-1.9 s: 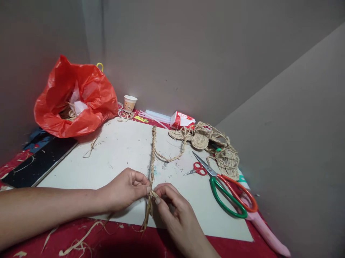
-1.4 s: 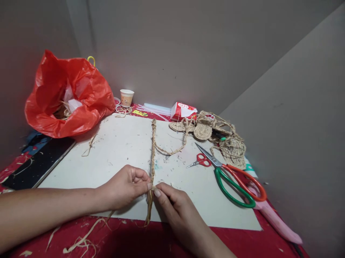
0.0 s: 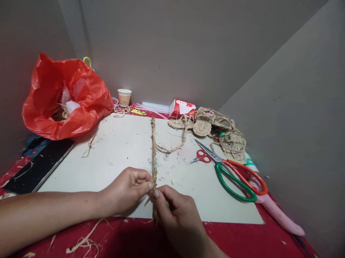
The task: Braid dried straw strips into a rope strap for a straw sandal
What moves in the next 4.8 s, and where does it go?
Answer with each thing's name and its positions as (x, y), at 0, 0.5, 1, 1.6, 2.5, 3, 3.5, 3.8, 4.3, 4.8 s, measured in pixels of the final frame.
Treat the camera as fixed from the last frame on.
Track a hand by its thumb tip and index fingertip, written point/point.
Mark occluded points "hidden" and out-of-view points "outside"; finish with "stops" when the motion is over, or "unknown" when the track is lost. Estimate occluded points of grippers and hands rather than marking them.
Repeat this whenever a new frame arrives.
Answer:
braided straw rope: (154, 161) (152, 161) (149, 158) (151, 155) (151, 157) (152, 155) (152, 158) stops
left hand: (157, 185)/(155, 194) (153, 187)/(152, 193) (154, 181)/(149, 183) (154, 180)/(148, 182) (140, 214)/(148, 213) (154, 182)/(154, 182) (150, 190)/(155, 205) (156, 190)/(151, 203) (155, 190)/(151, 203) (158, 187)/(154, 209)
right hand: (154, 190)/(155, 206) (158, 198)/(151, 201) unknown

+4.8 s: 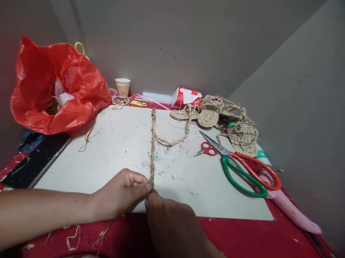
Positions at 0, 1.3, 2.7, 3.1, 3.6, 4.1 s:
left hand: (155, 184)/(151, 205) (151, 189)/(151, 207) (141, 189)/(146, 204) (149, 187)/(143, 203) (155, 190)/(149, 208) (155, 188)/(149, 200)
right hand: (159, 209)/(150, 209) (146, 182)/(155, 204) (148, 191)/(149, 204) (151, 192)/(150, 204) (149, 212)/(144, 215) (166, 179)/(158, 180)

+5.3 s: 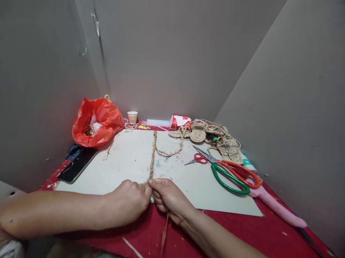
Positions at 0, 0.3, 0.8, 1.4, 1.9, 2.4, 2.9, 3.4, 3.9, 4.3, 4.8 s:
braided straw rope: (153, 159) (155, 159) (155, 158) (153, 159) (153, 159) (149, 158) (142, 154) (145, 147) (153, 141) (150, 137) (161, 143)
left hand: (140, 198)/(144, 197) (138, 194)/(138, 196) (153, 183)/(147, 190) (153, 184)/(147, 190) (152, 182)/(150, 189) (149, 182)/(146, 188) (143, 177)/(142, 182) (151, 167)/(147, 169) (151, 163)/(149, 164) (130, 142)/(129, 147) (142, 142)/(146, 147)
right hand: (147, 179)/(157, 191) (149, 181)/(153, 189) (149, 186)/(154, 194) (156, 184)/(158, 195) (148, 206)/(149, 214) (160, 165)/(164, 175) (153, 171)/(155, 179) (159, 132)/(160, 131) (162, 118)/(163, 122) (170, 126)/(172, 129) (164, 138)/(166, 142)

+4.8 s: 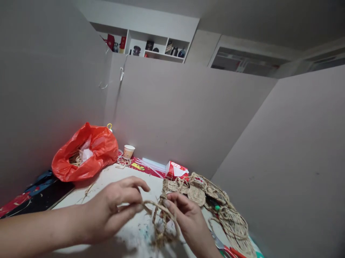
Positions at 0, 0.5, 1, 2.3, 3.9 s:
braided straw rope: (161, 210) (171, 225) (177, 231) (183, 220) (240, 164)
left hand: (138, 207)/(141, 216) (159, 220)/(162, 231) (164, 214)/(157, 224) outside (135, 187)/(128, 194)
right hand: (164, 201)/(165, 205) (165, 212)/(163, 218) (166, 209)/(165, 222) (188, 193)/(184, 202) (320, 89)/(309, 82)

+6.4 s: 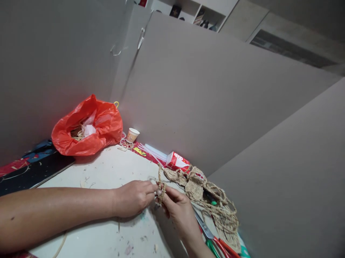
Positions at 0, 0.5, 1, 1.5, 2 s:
braided straw rope: (160, 188) (172, 190) (166, 189) (149, 170) (148, 173)
left hand: (153, 200)/(153, 203) (144, 196)/(147, 200) (153, 208)/(150, 213) (148, 180)/(149, 181) (149, 186)/(148, 186)
right hand: (159, 190)/(157, 191) (179, 190)/(186, 199) (173, 165)/(176, 173) (151, 156)/(152, 154) (158, 161)/(157, 166)

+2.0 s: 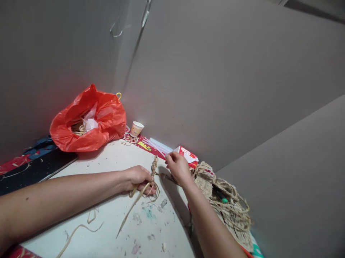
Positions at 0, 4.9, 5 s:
left hand: (155, 183)/(154, 183) (154, 175)/(153, 180) (156, 174)/(153, 179)
right hand: (164, 156)/(162, 161) (172, 178)/(171, 185) (166, 180)/(165, 187)

